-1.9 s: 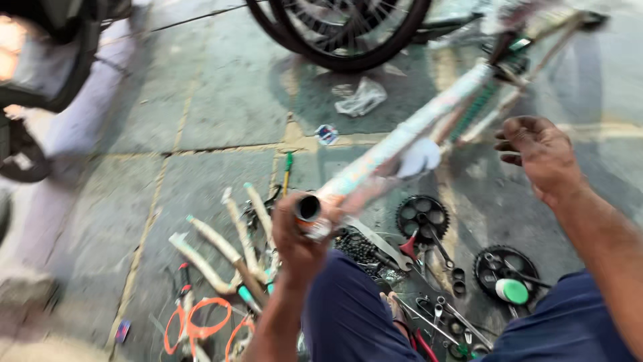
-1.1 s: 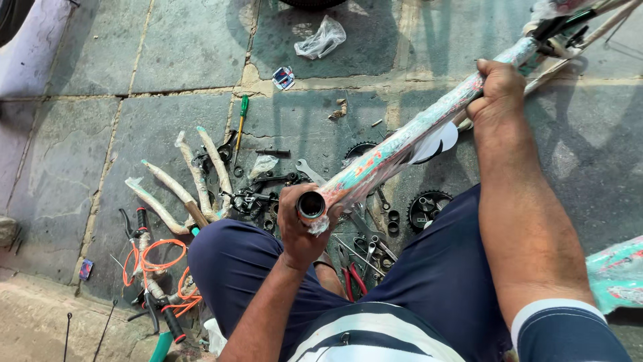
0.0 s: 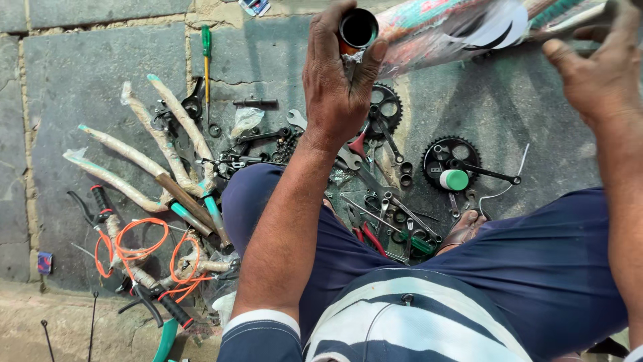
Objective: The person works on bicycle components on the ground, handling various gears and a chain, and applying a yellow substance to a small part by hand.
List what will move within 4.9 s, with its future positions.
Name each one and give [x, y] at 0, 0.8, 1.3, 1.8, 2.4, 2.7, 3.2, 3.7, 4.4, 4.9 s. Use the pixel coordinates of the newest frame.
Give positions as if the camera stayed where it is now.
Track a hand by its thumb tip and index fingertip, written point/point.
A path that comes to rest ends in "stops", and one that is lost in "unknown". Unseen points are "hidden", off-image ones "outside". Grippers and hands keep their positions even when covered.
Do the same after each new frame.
plastic-wrapped bicycle frame: [522, 15] outside outside [543, 3] stops
small white grease jar: [451, 180] [451, 180] [437, 185] [424, 175] [400, 174] [387, 173] [393, 175] [392, 175] [428, 130] [482, 136]
green jar lid: [456, 180] hidden hidden [437, 171] [415, 171] [422, 174] [423, 196] [429, 190] [441, 131] [487, 134]
black metal headset cup: [359, 28] [344, 43] [352, 46] [330, 53] hidden hidden hidden hidden hidden [384, 152]
left hand: [383, 48]/[351, 11] [371, 56]/[334, 17] [384, 58]/[353, 23] [366, 71]/[317, 34] [406, 178]/[393, 151] [370, 148]/[389, 167] [377, 149]/[392, 162] [374, 153]/[386, 159] [371, 131]/[389, 137] [373, 144]/[387, 130]
right hand: [551, 50]/[602, 11] [442, 183]/[452, 167] [434, 191]/[447, 172] [418, 184]/[434, 159] [418, 170]/[408, 156] [419, 192]/[412, 173] [429, 205]/[405, 170] [417, 215]/[446, 153] [429, 143]/[473, 96] [480, 141]/[517, 113]

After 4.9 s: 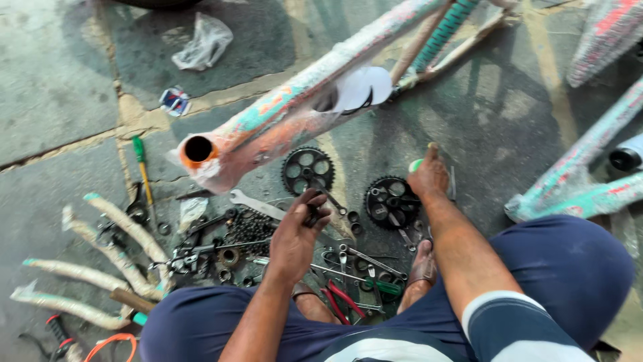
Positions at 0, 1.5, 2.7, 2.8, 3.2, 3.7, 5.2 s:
small white grease jar: [415, 168] [414, 195] stops
green jar lid: [419, 165] [418, 195] stops
black metal headset cup: [313, 211] [329, 267] [329, 267] [331, 266] [331, 269] [326, 269] [322, 273]
left hand: [300, 208]/[313, 190] [320, 288]/[332, 247] [323, 288]/[327, 247] [326, 286]/[327, 247] [329, 290]/[330, 254] [326, 290]/[316, 255] [318, 294]/[317, 258]
right hand: [415, 173]/[436, 142] [352, 301]/[344, 281] [359, 323]/[377, 257] [345, 321]/[365, 268] [351, 299]/[368, 272] [342, 323]/[362, 274] [353, 326]/[369, 268]

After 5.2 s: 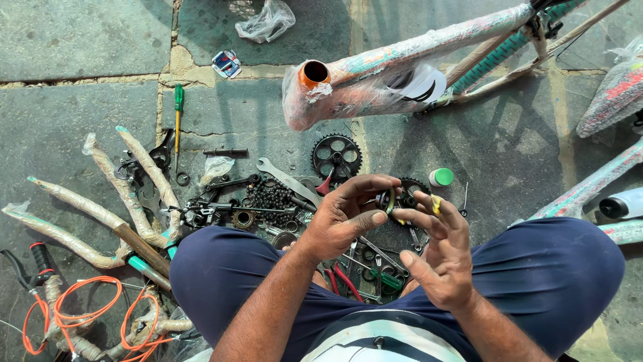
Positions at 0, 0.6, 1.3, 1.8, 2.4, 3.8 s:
black metal headset cup: [388, 200] [394, 200] [329, 139] [324, 66] [315, 74] [324, 75]
left hand: [381, 218]/[387, 186] [383, 219]/[385, 197] [339, 156]/[320, 131] [329, 89]/[305, 64] [339, 113]/[309, 79] [341, 122]/[313, 87]
right hand: [401, 257]/[435, 199] [393, 255]/[424, 203] [424, 182]/[464, 123] [405, 156]/[435, 98] [332, 97]/outside [280, 32]/outside

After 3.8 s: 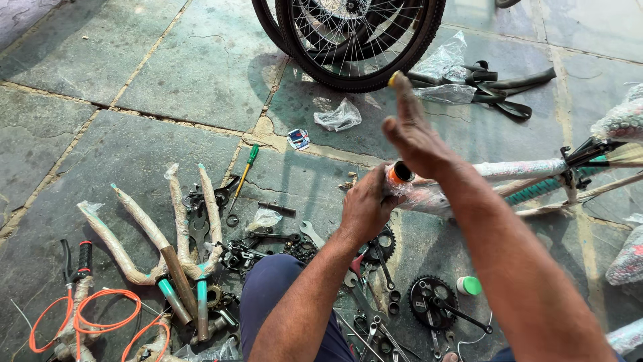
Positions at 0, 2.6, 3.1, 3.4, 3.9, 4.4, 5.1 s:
black metal headset cup: hidden hidden [396, 261] [399, 257] [437, 266] [442, 267] [426, 256]
left hand: [406, 199]/[388, 165] [362, 295]/[364, 284] [398, 262]/[398, 264] [403, 261]/[398, 258] [440, 281]/[436, 252] [443, 285]/[438, 251] [434, 270]/[432, 243]

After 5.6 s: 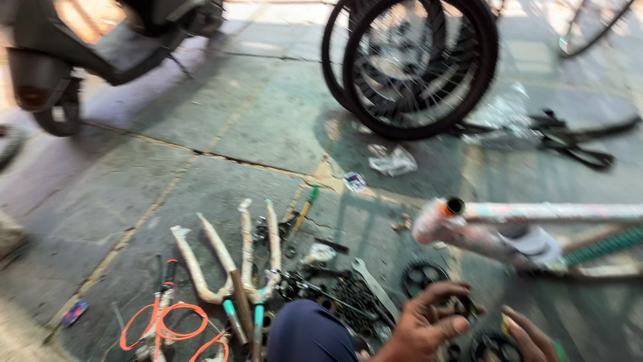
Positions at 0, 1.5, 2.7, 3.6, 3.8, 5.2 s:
black metal headset cup: [460, 307] [465, 318] [461, 314] [464, 318] stops
left hand: [460, 319]/[463, 292] [464, 340]/[463, 304] [458, 336]/[458, 302] [459, 342]/[462, 309] [460, 339]/[462, 306] [458, 340]/[462, 315]
right hand: [489, 352]/[504, 321] [471, 360]/[507, 340] [468, 361]/[491, 334] [469, 361]/[505, 331] outside/[513, 334] [471, 361]/[468, 331]

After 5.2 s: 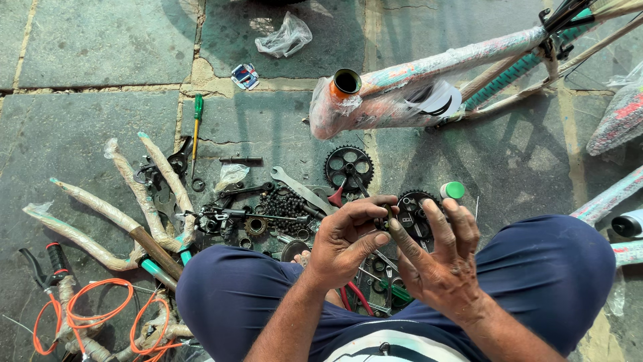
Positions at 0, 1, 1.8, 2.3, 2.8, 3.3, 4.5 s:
black metal headset cup: [385, 220] [383, 223] [383, 223] [381, 219] [366, 195] [322, 191] [293, 181]
left hand: [384, 239]/[384, 214] [385, 242]/[385, 209] [384, 247]/[381, 213] [383, 241]/[377, 207] [369, 214]/[355, 186] [330, 190]/[312, 177] [373, 235]/[372, 231]
right hand: [399, 251]/[392, 227] [399, 274]/[423, 223] [388, 276]/[396, 225] [403, 294]/[395, 231] [423, 221]/[431, 174] [422, 219]/[435, 170] [525, 184]/[548, 149]

